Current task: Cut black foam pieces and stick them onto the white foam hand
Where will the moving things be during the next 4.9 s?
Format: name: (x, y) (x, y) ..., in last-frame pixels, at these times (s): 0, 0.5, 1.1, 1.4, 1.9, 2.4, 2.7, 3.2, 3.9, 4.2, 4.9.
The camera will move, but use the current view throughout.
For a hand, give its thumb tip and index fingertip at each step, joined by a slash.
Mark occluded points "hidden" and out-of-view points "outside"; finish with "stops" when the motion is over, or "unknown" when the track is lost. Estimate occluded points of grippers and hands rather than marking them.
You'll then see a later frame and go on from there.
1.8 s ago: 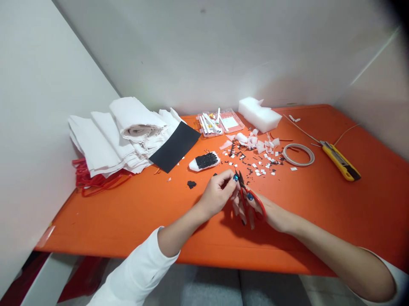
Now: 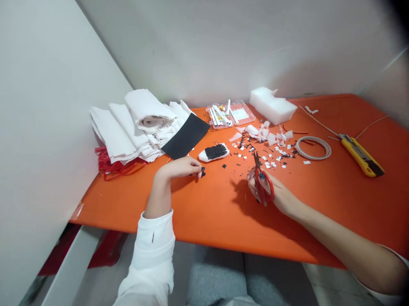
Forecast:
red-handled scissors: (260, 174) (262, 172) (262, 173) (262, 171) (263, 172) (263, 172) (262, 173) (261, 175) (258, 177) (254, 179) (255, 183)
small black foam piece: (224, 166) (224, 166) (224, 166) (224, 166) (224, 166) (223, 165) (223, 165) (223, 165) (237, 164) (241, 165) (246, 169)
left hand: (202, 172)/(199, 180) (196, 174)/(193, 177) (195, 173)/(194, 173) (196, 174)/(198, 175) (217, 163)/(218, 163) (222, 168)/(223, 165) (223, 168)/(223, 164) (223, 167)/(222, 164) (237, 162)/(233, 163) (244, 164)/(235, 167) (248, 170)/(240, 172)
right hand: (258, 174)/(252, 184) (259, 173)/(255, 181) (258, 171)/(254, 179) (259, 171)/(254, 179) (258, 172)/(256, 182) (259, 172)/(255, 181) (259, 172)/(255, 182) (257, 174)/(253, 182) (254, 178)/(251, 185) (250, 182)/(250, 190) (251, 187)/(250, 192)

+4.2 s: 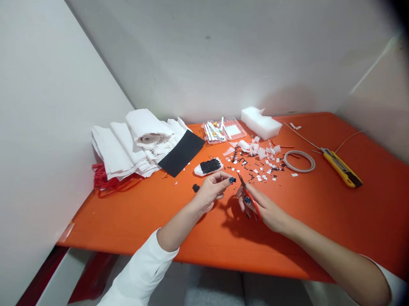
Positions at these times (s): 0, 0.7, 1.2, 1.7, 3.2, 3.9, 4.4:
left hand: (236, 180)/(229, 182) (240, 185)/(234, 187) (237, 183)/(230, 187) (239, 185)/(232, 190) (236, 185)/(229, 187) (238, 182)/(234, 182) (236, 180)/(232, 181)
right hand: (243, 197)/(244, 204) (244, 201)/(244, 207) (242, 201)/(243, 208) (242, 201)/(241, 207) (241, 201)/(242, 212) (245, 187)/(243, 200) (244, 198)/(240, 206)

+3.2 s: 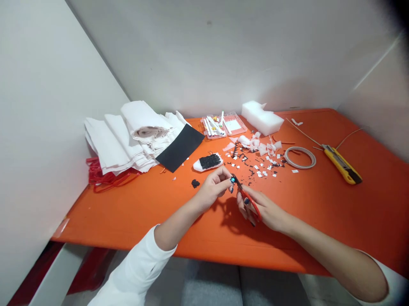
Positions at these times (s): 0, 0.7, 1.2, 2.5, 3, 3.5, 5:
red-handled scissors: (244, 195) (250, 186) (247, 192) (246, 192) (246, 195) (246, 194) (248, 189)
right hand: (241, 197)/(242, 207) (246, 182)/(243, 196) (244, 194)/(240, 202) (243, 197)/(240, 202) (240, 199)/(240, 204) (240, 198)/(241, 204) (244, 190)/(240, 197)

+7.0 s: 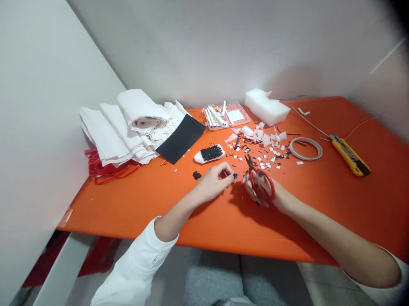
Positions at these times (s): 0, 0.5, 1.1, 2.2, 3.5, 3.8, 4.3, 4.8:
red-handled scissors: (255, 175) (252, 179) (250, 187) (259, 171) (253, 174) (253, 174) (250, 179) (250, 180)
small black foam piece: (235, 175) (236, 172) (236, 173) (243, 179) (238, 171) stops
left hand: (232, 176)/(231, 179) (236, 171)/(233, 173) (237, 174)/(232, 176) (240, 179)/(236, 177) (238, 172)/(229, 173) (237, 170)/(230, 171) (236, 169)/(229, 172) (237, 169)/(233, 169)
right hand: (254, 173)/(245, 186) (252, 178)/(244, 189) (244, 191)/(245, 197) (246, 180)/(249, 175) (247, 178)/(245, 182) (247, 177)/(245, 182) (246, 183)/(241, 188) (245, 183)/(241, 188)

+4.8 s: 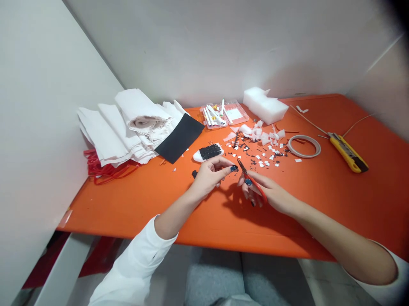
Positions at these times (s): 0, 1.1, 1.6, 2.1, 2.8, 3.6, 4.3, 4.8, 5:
right hand: (244, 181)/(240, 186) (243, 184)/(240, 191) (247, 172)/(248, 182) (247, 173)/(245, 183) (244, 184)/(244, 192) (246, 184)/(246, 196) (244, 187)/(244, 194) (247, 175)/(245, 185) (246, 182)/(243, 190)

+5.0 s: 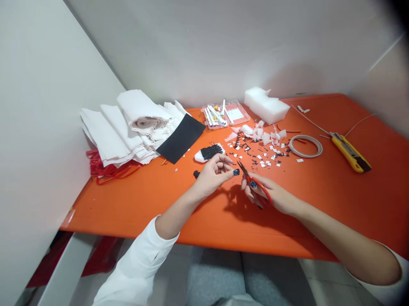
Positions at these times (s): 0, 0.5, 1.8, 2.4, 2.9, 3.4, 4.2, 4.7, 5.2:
red-handled scissors: (251, 181) (251, 183) (262, 167) (257, 165) (259, 160) (260, 163) (255, 167) (259, 163) (258, 165)
small black foam piece: (238, 171) (237, 169) (210, 162) (203, 161) (212, 163) (175, 156) (244, 166) (242, 162) (248, 171)
left hand: (238, 171)/(230, 165) (239, 170)/(237, 167) (209, 163)/(210, 164) (204, 162)/(205, 163) (208, 164)/(210, 166) (175, 155)/(176, 157) (243, 163)/(240, 165) (240, 164)/(239, 164) (243, 172)/(242, 173)
right hand: (248, 182)/(244, 190) (249, 184)/(245, 192) (256, 165)/(257, 171) (253, 163)/(251, 168) (255, 160)/(251, 165) (254, 163)/(252, 169) (249, 168)/(251, 175) (252, 168)/(251, 166) (250, 172)/(250, 167)

